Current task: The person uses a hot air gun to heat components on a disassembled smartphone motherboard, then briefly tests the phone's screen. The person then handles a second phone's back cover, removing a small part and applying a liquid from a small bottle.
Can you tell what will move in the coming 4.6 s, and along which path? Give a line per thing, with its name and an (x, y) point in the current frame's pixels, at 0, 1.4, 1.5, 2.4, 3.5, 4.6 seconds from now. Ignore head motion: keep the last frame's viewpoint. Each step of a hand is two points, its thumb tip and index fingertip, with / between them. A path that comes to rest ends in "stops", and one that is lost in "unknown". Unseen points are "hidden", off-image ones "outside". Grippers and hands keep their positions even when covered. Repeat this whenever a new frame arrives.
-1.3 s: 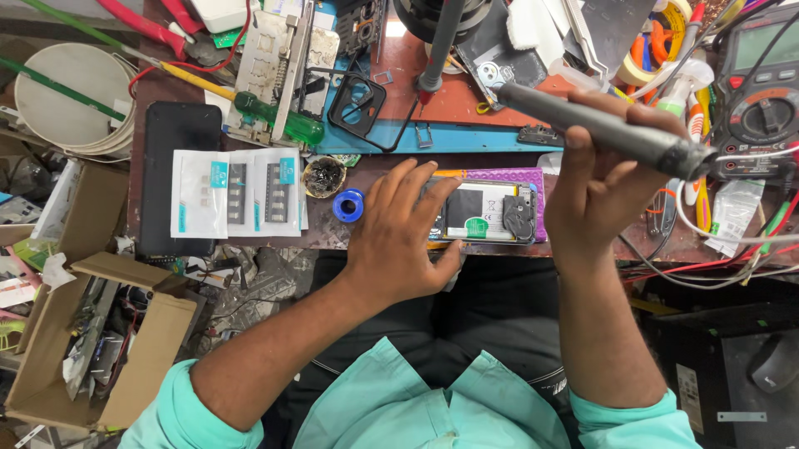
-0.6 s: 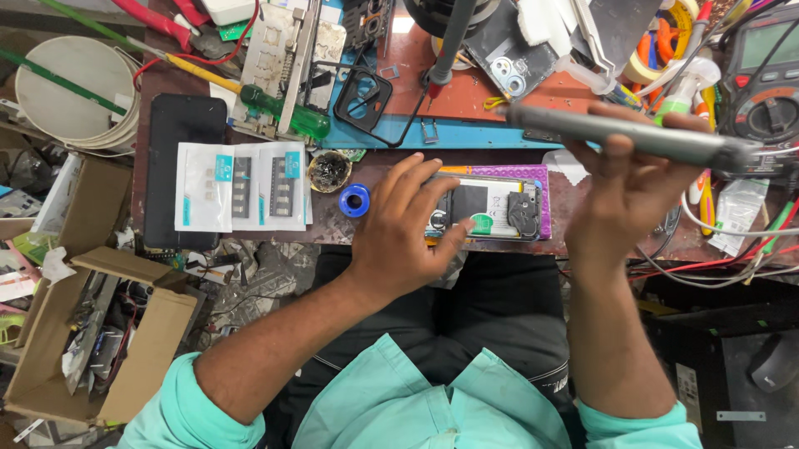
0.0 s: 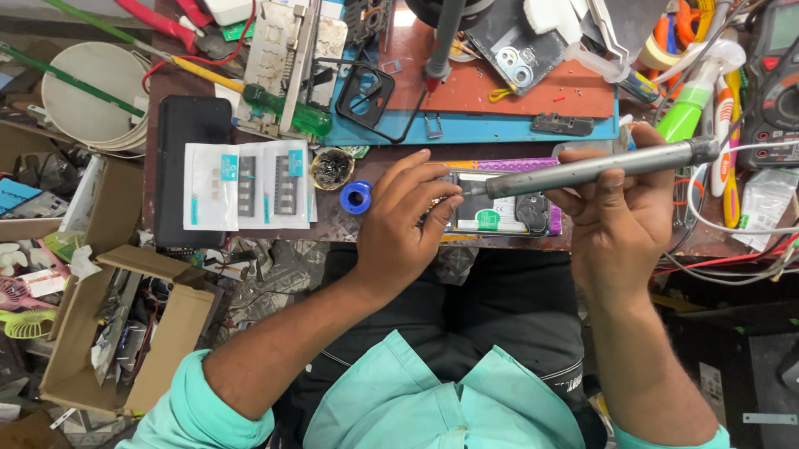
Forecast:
grey electric screwdriver: (597, 170) (618, 204) (642, 217) outside outside (734, 206)
opened smartphone with blue frame: (482, 205) (498, 199) (505, 204) (508, 216) (505, 224) (494, 230)
left hand: (458, 202)/(451, 191) (509, 206)/(506, 197) (525, 221)/(522, 210) (632, 275)/(640, 217) (613, 283)/(620, 227) (579, 290)/(582, 236)
right hand: (619, 171)/(636, 140) (589, 212)/(640, 187) (608, 226)/(666, 205) (786, 184)/outside (746, 205)/outside (675, 209)/(727, 187)

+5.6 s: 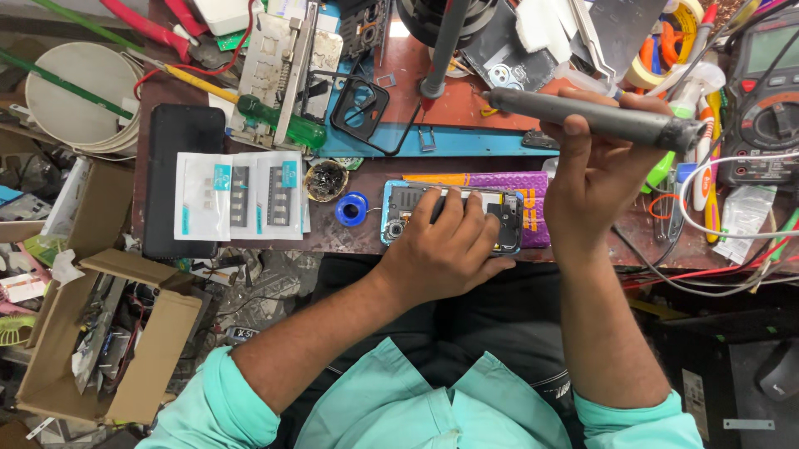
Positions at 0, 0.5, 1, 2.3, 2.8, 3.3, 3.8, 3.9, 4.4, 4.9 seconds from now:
grey electric screwdriver: (592, 118) (663, 153) (680, 165) (681, 168) (710, 176) (727, 186) (742, 200) (743, 201) (741, 207) (754, 209)
left hand: (509, 261)/(487, 214) (510, 210)/(502, 185) (529, 210)/(534, 192) (547, 205)/(540, 198) (549, 209)/(542, 203) (556, 225)/(557, 211) (566, 243)/(567, 226) (565, 245)/(566, 228) (558, 241)/(561, 226) (549, 226)/(545, 209)
right hand: (574, 119)/(626, 97) (681, 154)/(697, 136) (712, 163)/(715, 141) (720, 176)/(715, 146) (734, 186)/(735, 153) (771, 199)/(758, 171) (794, 222)/(775, 187) outside/(782, 188) (788, 222)/(792, 179) (790, 239)/outside

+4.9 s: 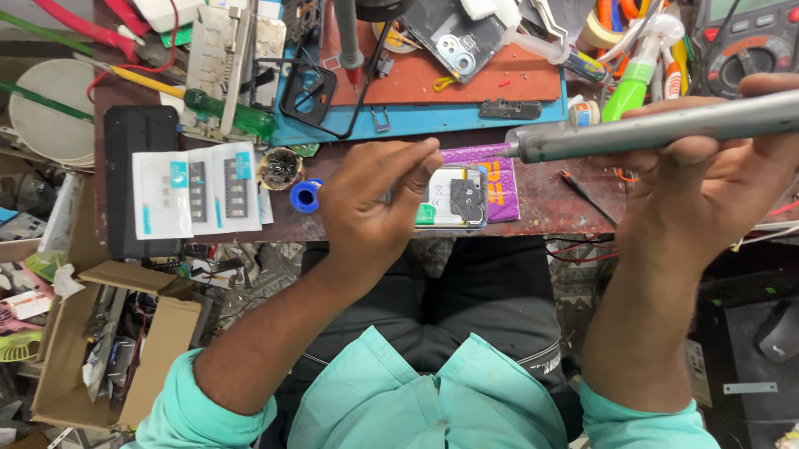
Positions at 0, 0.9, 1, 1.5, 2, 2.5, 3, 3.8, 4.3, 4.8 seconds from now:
grey electric screwdriver: (659, 130) (577, 151) (573, 152) (561, 155) (546, 155) (544, 150) (546, 141) (593, 142) (613, 133) (617, 129)
opened smartphone with blue frame: (422, 196) (408, 187) (408, 187) (403, 188) (403, 187) (404, 188) (402, 188) (405, 181) stops
left hand: (440, 167)/(434, 149) (452, 192)/(450, 178) (452, 192)/(450, 178) (447, 192)/(444, 179) (449, 191)/(444, 180) (447, 193)/(444, 180) (439, 195)/(441, 180) (447, 184)/(440, 175) (464, 192)/(456, 178) (461, 191)/(458, 169)
right hand: (690, 155)/(730, 106) (531, 162)/(595, 125) (528, 166)/(586, 127) (520, 169)/(575, 130) (495, 175)/(543, 139) (491, 168)/(535, 141) (512, 154)/(536, 132) (649, 130)/(640, 105) (692, 124)/(672, 99) (696, 121)/(674, 94)

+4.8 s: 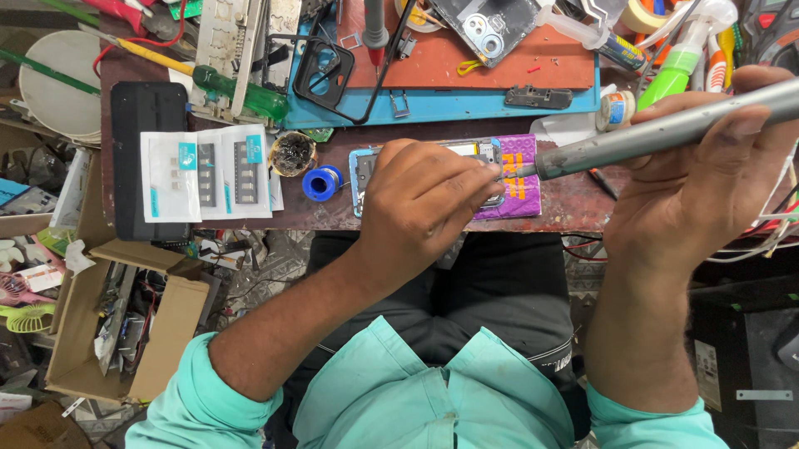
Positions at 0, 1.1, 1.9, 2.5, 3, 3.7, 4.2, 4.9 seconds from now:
grey electric screwdriver: (672, 132) (679, 149) (714, 255) (716, 265) (688, 184) (661, 136) (603, 141) (581, 168)
left hand: (494, 198)/(493, 175) (469, 186)/(469, 172) (494, 280)/(485, 270) (496, 274)/(483, 262) (487, 222)/(485, 208) (471, 178)/(465, 159) (463, 174)/(455, 160) (462, 182)/(453, 168)
right hand: (773, 128)/(743, 95) (774, 174)/(748, 121) outside/(798, 234) outside (769, 201)/(725, 169) (610, 157)/(668, 115) (557, 151)/(611, 113) (517, 184)/(560, 157)

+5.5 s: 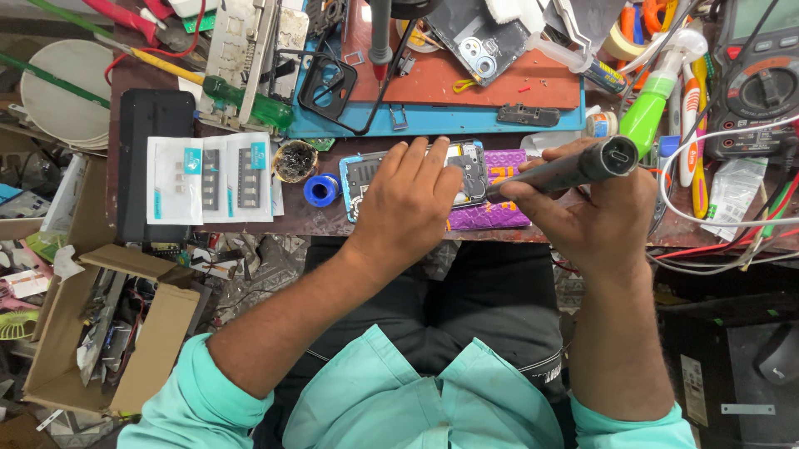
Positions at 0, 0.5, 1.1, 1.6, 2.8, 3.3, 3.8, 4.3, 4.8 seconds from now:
grey electric screwdriver: (562, 173) (607, 157) (658, 167) (660, 173) (642, 174) (645, 168) (628, 125) (598, 110) (577, 110)
opened smartphone with blue frame: (415, 181) (417, 174) (419, 162) (419, 162) (419, 162) (419, 162) (413, 164) stops
left hand: (457, 186)/(446, 171) (469, 189)/(454, 173) (480, 186)/(482, 173) (491, 198)/(484, 169) (476, 178)/(473, 166) (481, 186)/(480, 175) (471, 210)/(463, 154) (471, 215)/(461, 166) (467, 215)/(457, 167)
right hand: (504, 191)/(558, 160) (565, 170)/(594, 138) (726, 179)/(713, 137) (735, 191)/(729, 144) (648, 194)/(689, 143) (614, 188)/(685, 143) (578, 134)/(651, 99) (546, 129)/(610, 85) (522, 125)/(574, 91)

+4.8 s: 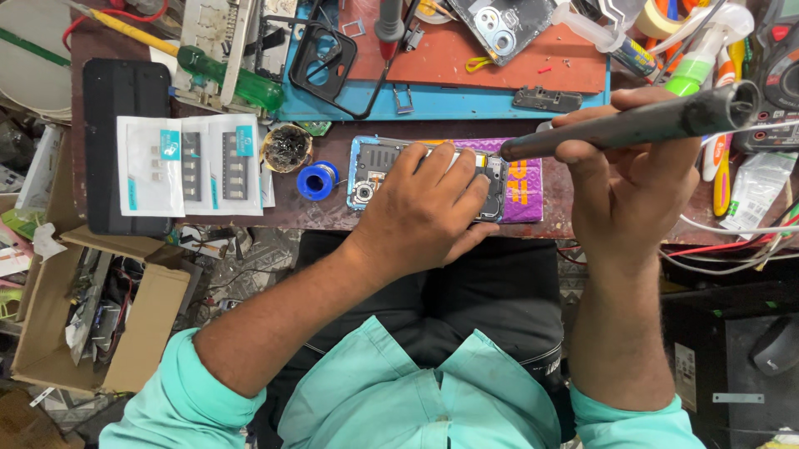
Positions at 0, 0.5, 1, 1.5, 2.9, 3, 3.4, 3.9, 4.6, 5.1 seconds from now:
grey electric screwdriver: (629, 128) (593, 97) (580, 114) (622, 141) (640, 134) (648, 140) (672, 152) (634, 155) (612, 169) (598, 161)
opened smartphone with blue frame: (426, 178) (420, 192) (410, 199) (412, 199) (413, 210) (413, 210) (418, 196) (419, 191) (411, 195) (409, 196)
left hand: (485, 232)/(478, 181) (481, 245)/(470, 195) (473, 250)/(462, 202) (474, 252)/(462, 203) (442, 187)/(431, 168) (467, 216)/(434, 153) (486, 257)/(463, 190) (486, 257)/(466, 182) (479, 264)/(458, 190) (476, 261)/(454, 190)
right hand: (562, 142)/(626, 104) (526, 121)/(582, 89) (516, 131)/(570, 104) (574, 139)/(623, 107) (647, 144)/(646, 108) (657, 153)/(668, 115) (611, 178)/(682, 122) (573, 173)/(646, 122) (554, 192)/(624, 136) (535, 173)/(604, 141)

